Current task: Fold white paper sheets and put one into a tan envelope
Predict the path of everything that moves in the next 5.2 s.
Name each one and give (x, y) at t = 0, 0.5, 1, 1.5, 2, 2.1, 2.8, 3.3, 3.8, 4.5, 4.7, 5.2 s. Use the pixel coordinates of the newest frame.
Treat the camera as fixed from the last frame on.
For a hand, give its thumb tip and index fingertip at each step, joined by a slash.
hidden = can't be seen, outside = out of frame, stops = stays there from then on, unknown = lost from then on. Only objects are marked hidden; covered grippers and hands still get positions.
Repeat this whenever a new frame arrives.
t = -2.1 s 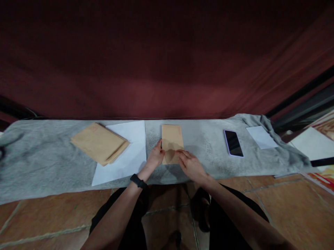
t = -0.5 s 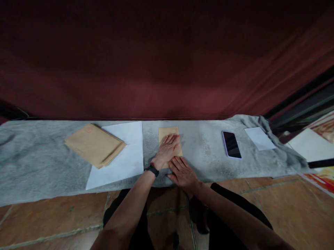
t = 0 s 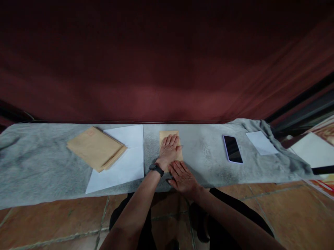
left hand: (180, 147)/(179, 137) (178, 147)/(179, 139) (175, 160)/(177, 150) (185, 181)/(183, 166) (188, 192)/(188, 172) (188, 193)/(187, 172) (186, 196)/(188, 174) (186, 197)/(189, 174) (185, 198)/(188, 176) (181, 198)/(186, 180) (179, 202)/(186, 182) (169, 170)/(173, 174)
right hand: (168, 181)/(168, 167) (172, 179)/(171, 165) (182, 172)/(174, 162) (173, 162)/(168, 156) (167, 154)/(165, 146) (167, 152)/(167, 143) (164, 161)/(160, 152) (168, 144)/(169, 136) (164, 152)/(164, 141) (166, 168)/(162, 158) (168, 171)/(162, 163) (171, 180)/(164, 170)

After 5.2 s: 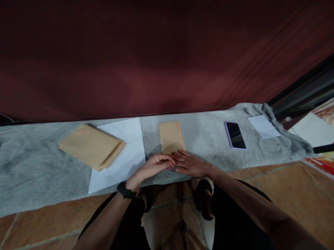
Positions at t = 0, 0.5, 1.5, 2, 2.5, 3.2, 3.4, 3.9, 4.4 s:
tan envelope: (172, 142) (172, 142) (172, 142) (172, 141) (157, 136) (165, 142) stops
left hand: (173, 162)/(176, 166) (183, 154)/(185, 145) (174, 147)/(170, 138) (179, 160)/(179, 147) (156, 140)/(163, 137) (184, 157)/(193, 173) (188, 160)/(191, 163) (171, 139)/(170, 130) (166, 137)/(165, 129)
right hand: (175, 172)/(166, 162) (178, 177)/(170, 178) (188, 150)/(183, 150) (185, 145)/(184, 148) (183, 138)/(180, 140) (179, 150)/(176, 146) (182, 154)/(178, 148) (182, 156)/(178, 157) (174, 176)/(168, 162)

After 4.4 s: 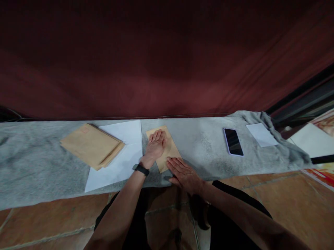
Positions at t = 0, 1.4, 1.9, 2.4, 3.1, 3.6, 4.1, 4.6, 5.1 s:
tan envelope: (163, 148) (161, 146) (187, 130) (212, 138) (215, 141) stops
left hand: (165, 140)/(164, 133) (161, 150)/(159, 145) (174, 147)/(174, 145) (177, 152)/(176, 151) (174, 153)/(175, 151) (148, 148)/(151, 145) (122, 145)/(119, 146) (142, 156)/(137, 151) (139, 156)/(137, 155)
right hand: (170, 179)/(165, 165) (174, 167)/(170, 155) (191, 144)/(190, 146) (211, 151)/(212, 152) (216, 154)/(219, 159) (215, 168)/(218, 163) (171, 159)/(169, 157) (159, 163)/(159, 164) (160, 164)/(158, 166)

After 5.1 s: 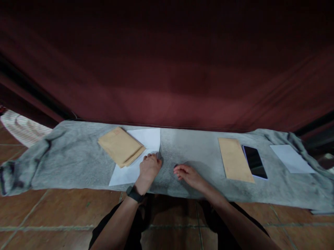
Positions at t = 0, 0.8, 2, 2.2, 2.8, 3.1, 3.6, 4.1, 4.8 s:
white paper sheet: (139, 155) (139, 155) (191, 156) (189, 156) (188, 157) stops
left hand: (157, 160)/(155, 159) (161, 159)/(153, 163) (194, 172)/(193, 160) (194, 171)/(191, 158) (187, 171)/(188, 157) (183, 167)/(179, 154) (180, 166)/(174, 154) (187, 150)/(187, 140) (176, 142)/(171, 135)

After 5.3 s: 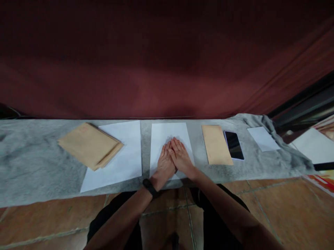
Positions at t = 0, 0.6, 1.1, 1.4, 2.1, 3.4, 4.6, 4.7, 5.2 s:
left hand: (175, 156)/(176, 142) (172, 163)/(169, 149) (174, 168)/(174, 154) (178, 175)/(177, 159) (162, 180)/(169, 165) (159, 150)/(156, 153) (159, 150)/(158, 143) (166, 150)/(166, 141) (170, 148)/(170, 137)
right hand: (172, 149)/(172, 140) (180, 158)/(181, 146) (177, 164)/(178, 150) (175, 168)/(174, 154) (190, 157)/(185, 149) (193, 147)/(194, 153) (188, 149)/(189, 143) (181, 147)/(181, 139) (171, 145)/(172, 138)

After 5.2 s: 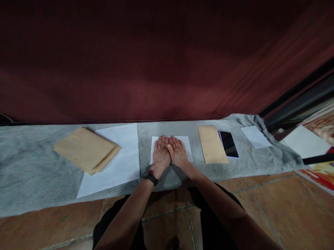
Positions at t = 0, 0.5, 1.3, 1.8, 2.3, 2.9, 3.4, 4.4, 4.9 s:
left hand: (167, 149)/(167, 138) (163, 147)/(157, 138) (169, 161)/(169, 148) (169, 163)/(169, 150) (164, 160)/(160, 148) (170, 160)/(171, 147) (171, 152)/(171, 142) (159, 149)/(154, 139) (169, 162)/(171, 149)
right hand: (168, 146)/(169, 139) (176, 148)/(182, 138) (170, 156)/(171, 144) (169, 160)/(172, 148) (176, 158)/(181, 146) (173, 155)/(173, 145) (172, 149)/(172, 142) (179, 148)/(186, 139) (169, 160)/(171, 148)

